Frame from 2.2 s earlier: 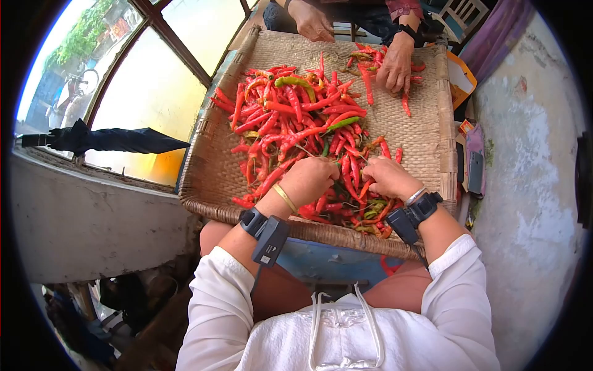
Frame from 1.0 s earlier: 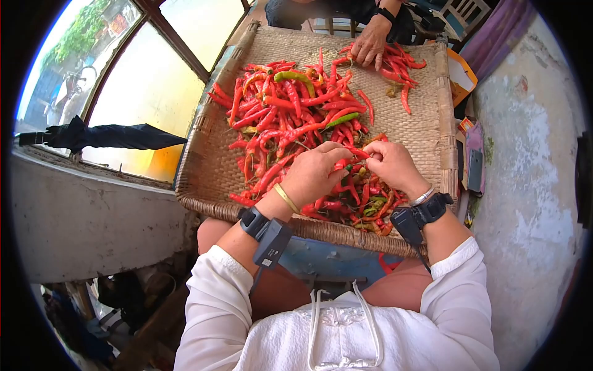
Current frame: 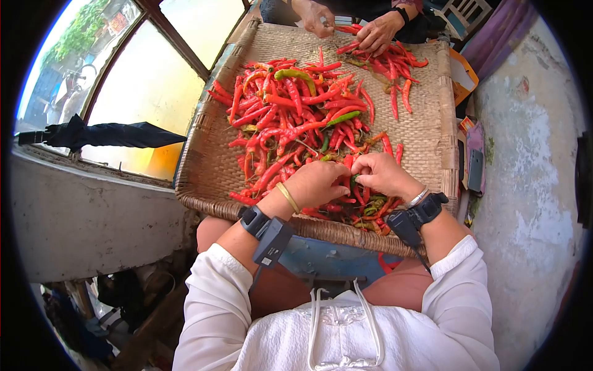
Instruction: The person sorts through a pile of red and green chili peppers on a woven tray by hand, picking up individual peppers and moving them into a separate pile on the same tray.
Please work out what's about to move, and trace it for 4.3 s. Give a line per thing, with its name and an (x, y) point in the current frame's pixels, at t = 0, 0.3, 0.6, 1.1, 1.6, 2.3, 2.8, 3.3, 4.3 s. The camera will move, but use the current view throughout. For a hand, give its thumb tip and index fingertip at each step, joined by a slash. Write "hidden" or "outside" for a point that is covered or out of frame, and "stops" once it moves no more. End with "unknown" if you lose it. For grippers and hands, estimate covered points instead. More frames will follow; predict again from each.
small curved red chili pepper: (349, 167) (372, 162) (380, 106) (377, 90) (377, 90) (377, 90) hidden hidden hidden
long red chili pepper: hidden hidden hidden (356, 167) (373, 131) (388, 91) hidden hidden hidden
red chili pepper: hidden hidden hidden hidden hidden (361, 178) (390, 100) stops
left hand: (341, 193)/(348, 177) (350, 187)/(350, 179) (343, 190)/(344, 184) (342, 187)/(343, 177) (348, 187)/(349, 180) (342, 202)/(353, 190) (340, 195)/(344, 188) stops
right hand: (359, 179)/(355, 174) (373, 161)/(367, 158) (420, 111)/(414, 96) (359, 186)/(356, 176) (391, 125)/(378, 117) (369, 175)/(362, 167) (396, 148)/(394, 131) (388, 170)/(397, 164) (398, 140)/(404, 137)

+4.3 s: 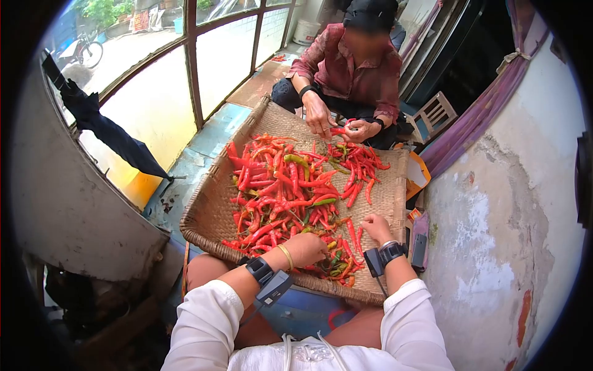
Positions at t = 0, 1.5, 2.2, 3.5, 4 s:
left hand: (322, 256)/(323, 252) (310, 254)/(321, 230) (307, 209)/(307, 206) (311, 230)/(303, 229) (318, 239)/(311, 234)
right hand: (361, 223)/(365, 220) (356, 229)/(353, 222) (355, 213)/(362, 197) (331, 245)/(332, 235) (322, 236)/(323, 234)

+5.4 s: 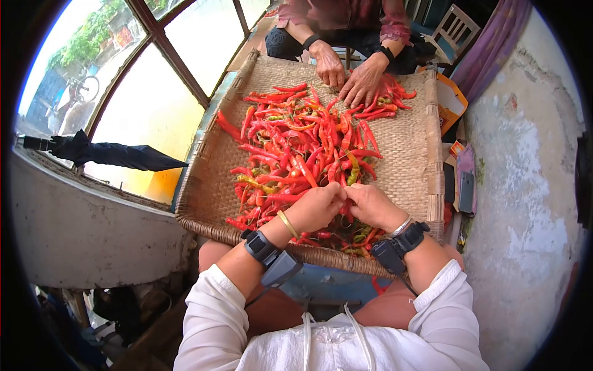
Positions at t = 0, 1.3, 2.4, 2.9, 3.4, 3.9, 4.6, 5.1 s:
plump red chili pepper: (347, 202) (393, 155) hidden hidden hidden hidden hidden hidden
thick red chili pepper: hidden hidden (401, 124) (389, 138) stops
long red chili pepper: hidden hidden hidden hidden (344, 190) (354, 173) (353, 106) (353, 106)
left hand: (339, 203)/(341, 198) (344, 220)/(351, 210) (339, 200)/(337, 189) (319, 197)/(322, 184) (333, 193)/(335, 185) (333, 191)/(331, 162) (319, 194)/(316, 190) (332, 204)/(334, 198)
right hand: (349, 205)/(344, 195) (386, 154)/(379, 145) (410, 141)/(401, 139) (341, 205)/(338, 195) (339, 200)/(336, 190) (376, 167)/(372, 171) (345, 196)/(339, 190) (342, 207)/(337, 193)

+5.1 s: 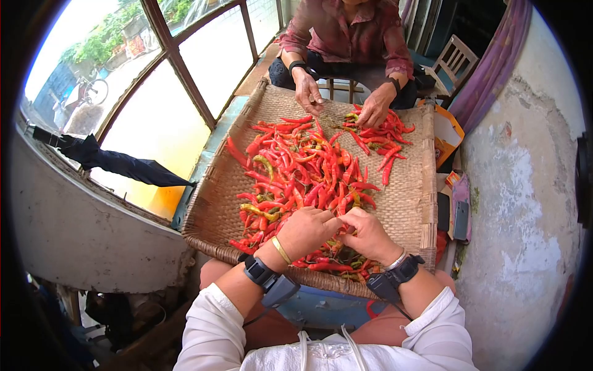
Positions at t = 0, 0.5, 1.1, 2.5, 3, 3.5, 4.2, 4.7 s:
curved red chili pepper: (345, 227) (364, 191) (383, 170) stops
orange-red chili pepper: hidden hidden hidden hidden (334, 229) (359, 219) (377, 150) (377, 150)
left hand: (332, 231)/(334, 227) (323, 226)/(322, 216) (316, 222)/(312, 210) (305, 221)/(304, 217) (329, 236)/(331, 230) (345, 237)/(342, 231) (316, 224)/(310, 217) (338, 216)/(336, 219)
right hand: (341, 235)/(337, 222) (386, 190)/(379, 191) (338, 246)/(332, 225) (348, 219)/(343, 214) (338, 239)/(335, 229) (350, 222)/(346, 224) (355, 211)/(348, 208) (341, 222)/(337, 213)

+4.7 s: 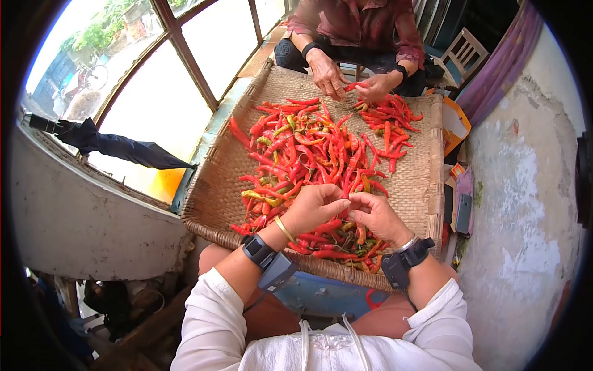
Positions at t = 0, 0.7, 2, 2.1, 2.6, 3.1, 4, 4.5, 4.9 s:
yellow-green chili pepper: (365, 184) (365, 192) (380, 155) stops
orange chili pepper: (361, 234) (361, 234) (361, 234) (367, 234) (371, 223) (372, 231) (393, 146) stops
left hand: (347, 202)/(344, 205) (339, 210)/(335, 204) (345, 224)/(345, 218) (349, 226)/(349, 217) (356, 233)/(352, 229) (347, 219)/(340, 213) (349, 201)/(350, 199) (340, 216)/(339, 204) (342, 222)/(344, 211)
right hand: (349, 208)/(344, 199) (360, 199)/(367, 180) (362, 222)/(360, 194) (363, 216)/(363, 187) (371, 208)/(371, 177) (368, 218)/(355, 200) (349, 217)/(344, 213) (378, 183)/(373, 181) (349, 208)/(345, 197)

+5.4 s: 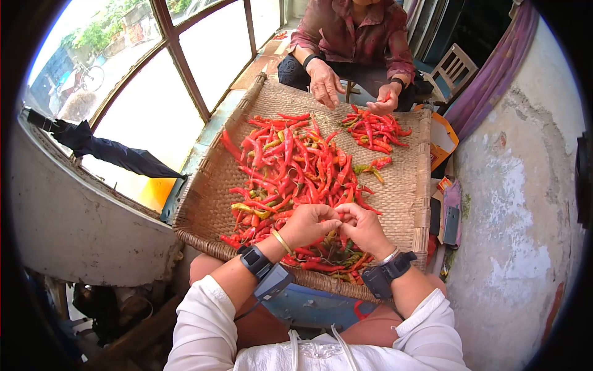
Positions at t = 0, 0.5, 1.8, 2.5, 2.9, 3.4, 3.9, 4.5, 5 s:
slender red chili pepper: hidden hidden (336, 225) (376, 177) stops
red chili pepper: hidden hidden hidden hidden hidden hidden (329, 225) (340, 221) (366, 157)
left hand: (336, 222)/(335, 223) (345, 234)/(345, 224) (335, 230)/(346, 216) (324, 226)/(328, 211) (328, 228)/(331, 213) (326, 230)/(323, 219) (325, 233)/(320, 225) (339, 225)/(334, 215) (310, 231)/(309, 223)
right hand: (340, 222)/(335, 210) (349, 216)/(347, 216) (338, 222)/(333, 218) (388, 185)/(384, 180) (349, 210)/(342, 206) (337, 222)/(331, 218) (334, 226)/(332, 226) (342, 215)/(339, 215) (376, 195)/(370, 188)

